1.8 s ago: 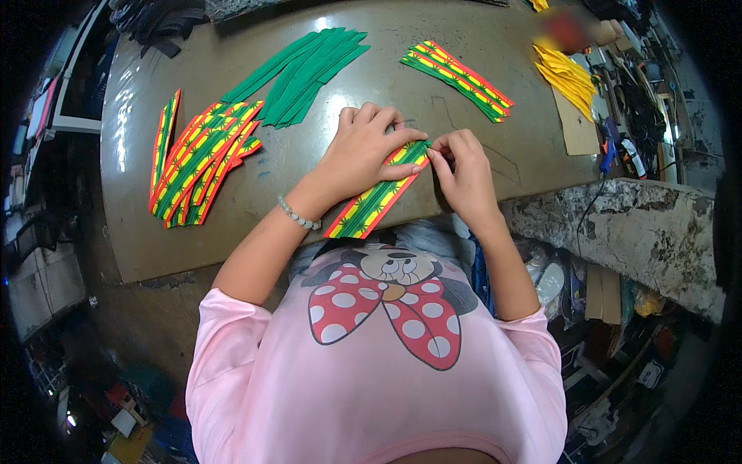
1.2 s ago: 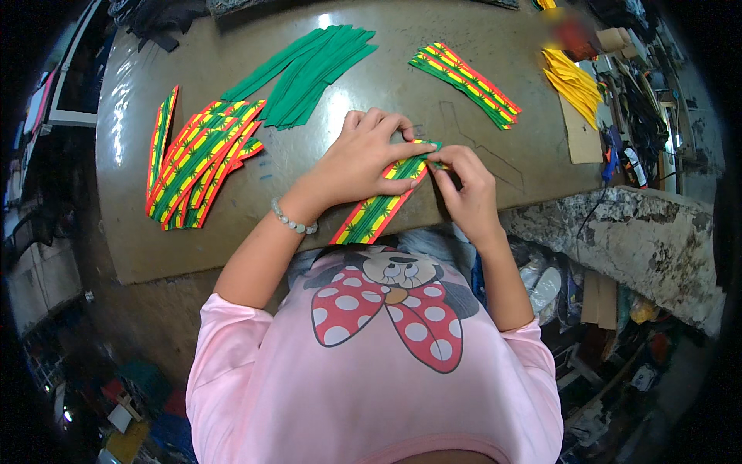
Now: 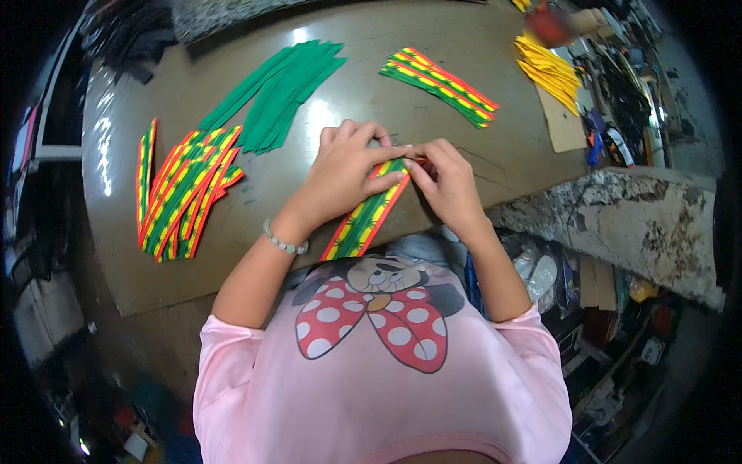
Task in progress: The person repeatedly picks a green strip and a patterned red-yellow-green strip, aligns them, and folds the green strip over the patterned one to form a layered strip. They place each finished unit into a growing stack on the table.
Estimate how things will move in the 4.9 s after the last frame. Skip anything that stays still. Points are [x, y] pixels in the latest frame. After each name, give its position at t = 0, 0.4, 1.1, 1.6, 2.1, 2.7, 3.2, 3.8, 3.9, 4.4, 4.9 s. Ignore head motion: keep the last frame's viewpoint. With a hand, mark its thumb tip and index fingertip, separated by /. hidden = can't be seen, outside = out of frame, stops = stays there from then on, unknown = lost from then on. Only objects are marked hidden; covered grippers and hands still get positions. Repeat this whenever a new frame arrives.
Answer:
layered green strip with patterned borders: [371, 209] [373, 205] [377, 206] [381, 210] [377, 197] [182, 186] stops
plain green strip: [241, 90] [241, 90] [241, 90] [241, 90] [241, 90] [241, 90] [281, 69] [344, 200] [346, 187] stops
left hand: [397, 185]/[408, 149] [394, 175]/[399, 145] [388, 173]/[404, 147] [379, 169]/[401, 147] [381, 187]/[367, 148] [222, 104]/[218, 83] [305, 80]/[284, 60] [364, 194]/[354, 186] [371, 174]/[361, 162] [377, 70]/[376, 55] [378, 63]/[366, 62]
right hand: [409, 164]/[414, 157] [418, 152]/[421, 147] [427, 170]/[417, 150] [417, 205]/[403, 187] [392, 244]/[371, 226] [435, 175]/[430, 165] [425, 167]/[432, 131] [416, 103]/[418, 100] [407, 63]/[408, 55] [392, 65]/[400, 58] [389, 80]/[396, 73]

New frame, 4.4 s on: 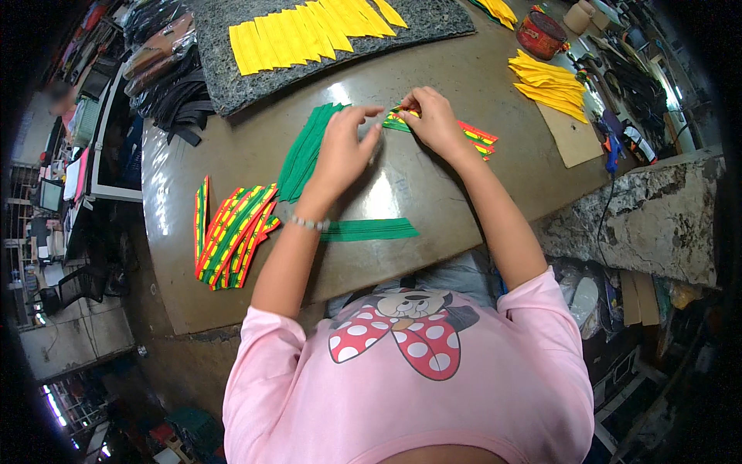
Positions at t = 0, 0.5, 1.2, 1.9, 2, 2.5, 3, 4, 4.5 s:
red-yellow-green patterned strip: hidden hidden [442, 127] [462, 109] [505, 106] [460, 228] [393, 266] [366, 240] [367, 243]
left hand: [381, 125]/[379, 111] [387, 116]/[378, 116] [392, 129]/[384, 122] [393, 131]/[388, 122] [394, 129]/[390, 122] [387, 169]/[382, 163] [323, 247]/[315, 232] stops
right hand: [400, 116]/[405, 107] [398, 130]/[403, 123] [408, 127]/[412, 123] [460, 96]/[459, 101] [550, 94]/[541, 91] [463, 230]/[457, 222] [369, 265]/[376, 267] [339, 240]/[352, 245] [344, 241]/[361, 243]

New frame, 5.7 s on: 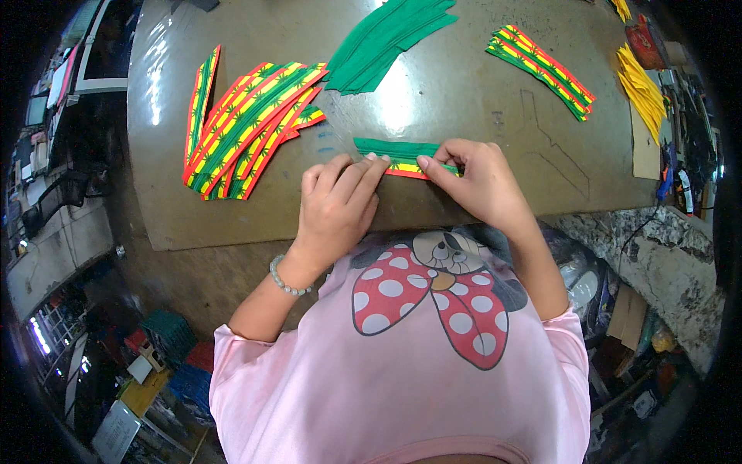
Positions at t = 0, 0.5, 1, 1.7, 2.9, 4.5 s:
left hand: [367, 193]/[384, 158] [370, 192]/[394, 162] [400, 199]/[412, 163] [396, 195]/[411, 162] [431, 196]/[437, 160] [456, 187]/[478, 158]
right hand: [423, 162]/[441, 169] [423, 163]/[440, 166] [421, 162]/[439, 166] [449, 164]/[466, 170] [465, 159]/[483, 163] [491, 171]/[494, 154]

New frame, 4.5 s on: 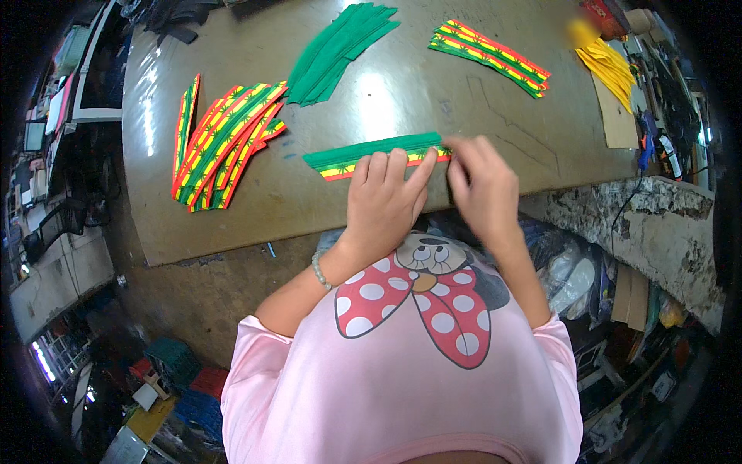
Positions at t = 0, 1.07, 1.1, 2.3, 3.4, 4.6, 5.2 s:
plain green strip: [374, 147] [413, 161] stops
red-yellow-green patterned strip: [383, 164] [403, 146] stops
red-yellow-green patterned strip: hidden hidden hidden [483, 54] [534, 170] [417, 173] [418, 170]
left hand: [419, 180]/[434, 149] [388, 182]/[391, 154] [388, 181]/[391, 153] [416, 44]/[424, 31] [425, 48]/[418, 40] [355, 171]/[351, 155] [358, 172]/[351, 153]
right hand: [452, 161]/[452, 144] [453, 44]/[452, 37] [453, 46]/[451, 38] [442, 30]/[448, 31] [548, 164]/[539, 151] [385, 168]/[400, 169] [386, 169]/[400, 168]

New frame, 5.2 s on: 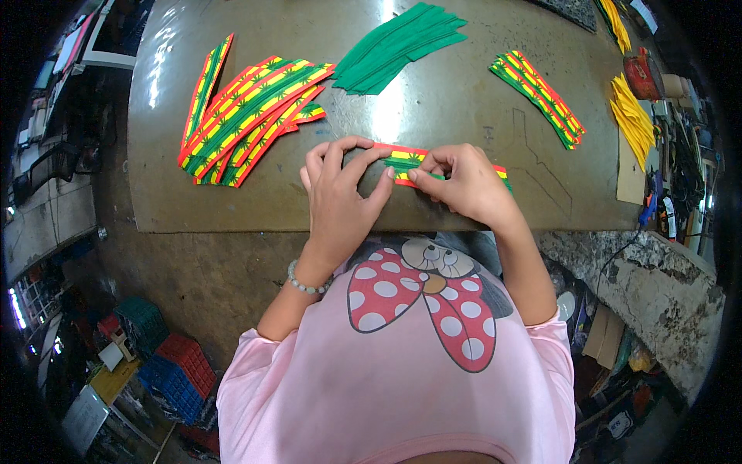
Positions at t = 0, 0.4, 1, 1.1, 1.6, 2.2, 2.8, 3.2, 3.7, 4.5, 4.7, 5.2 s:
left hand: [386, 175]/[383, 155] [387, 201]/[400, 178] [388, 195]/[395, 170] [390, 198]/[395, 170] [388, 201]/[403, 170] [395, 207]/[415, 175] [406, 208]/[425, 174] [412, 209]/[429, 176] [442, 208]/[455, 179] [448, 218]/[467, 184] [448, 220]/[468, 185] [450, 220]/[477, 190]
right hand: [414, 179]/[426, 179] [410, 178]/[424, 178] [410, 177]/[425, 177] [411, 176]/[425, 177] [438, 172]/[455, 179] [435, 173]/[451, 181] [461, 179]/[475, 185] [460, 176]/[473, 182] [479, 187]/[488, 192] [489, 189]/[502, 194] stops

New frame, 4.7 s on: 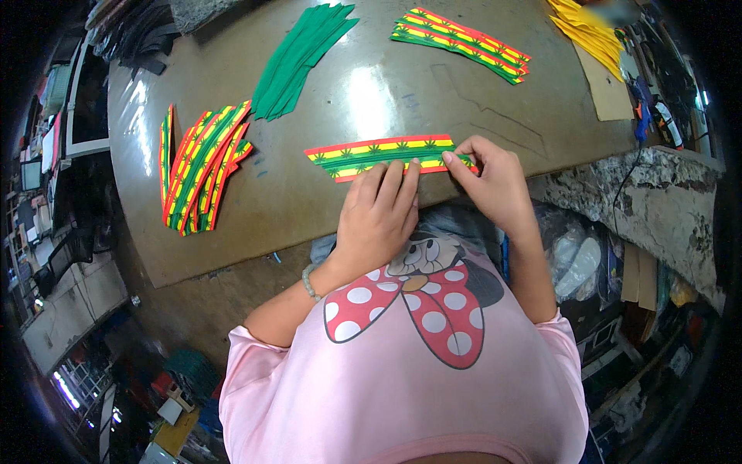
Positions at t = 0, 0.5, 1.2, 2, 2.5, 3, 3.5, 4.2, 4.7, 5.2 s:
plain green strip: [385, 155] [384, 157] [391, 154] [400, 156] [390, 159] [378, 173] [222, 155] [185, 177] stops
red-yellow-green patterned strip: [378, 146] [378, 147] [381, 145] [382, 143] [383, 143] [378, 150] [234, 127] hidden hidden hidden
red-yellow-green patterned strip: [401, 167] [403, 169] [403, 167] [409, 165] [407, 163] [416, 165] [266, 152] hidden hidden hidden
plain green strip: hidden hidden hidden hidden hidden hidden hidden [321, 71] [108, 88] [349, 137]
left hand: [410, 202]/[414, 161] [412, 201]/[425, 163] [423, 196]/[434, 159] [423, 190]/[431, 157] [426, 186]/[435, 157] [432, 162]/[433, 136] [250, 161]/[240, 145] [311, 81]/[295, 79] [134, 116]/[118, 113] [353, 143]/[351, 115]
right hand: [446, 158]/[462, 160] [444, 160]/[459, 161] [462, 158]/[474, 166] [486, 182]/[475, 151] [477, 183]/[468, 153] [494, 170]/[488, 141] [463, 123]/[462, 103] [370, 115]/[358, 90] [317, 117]/[308, 85] [428, 50]/[428, 42]

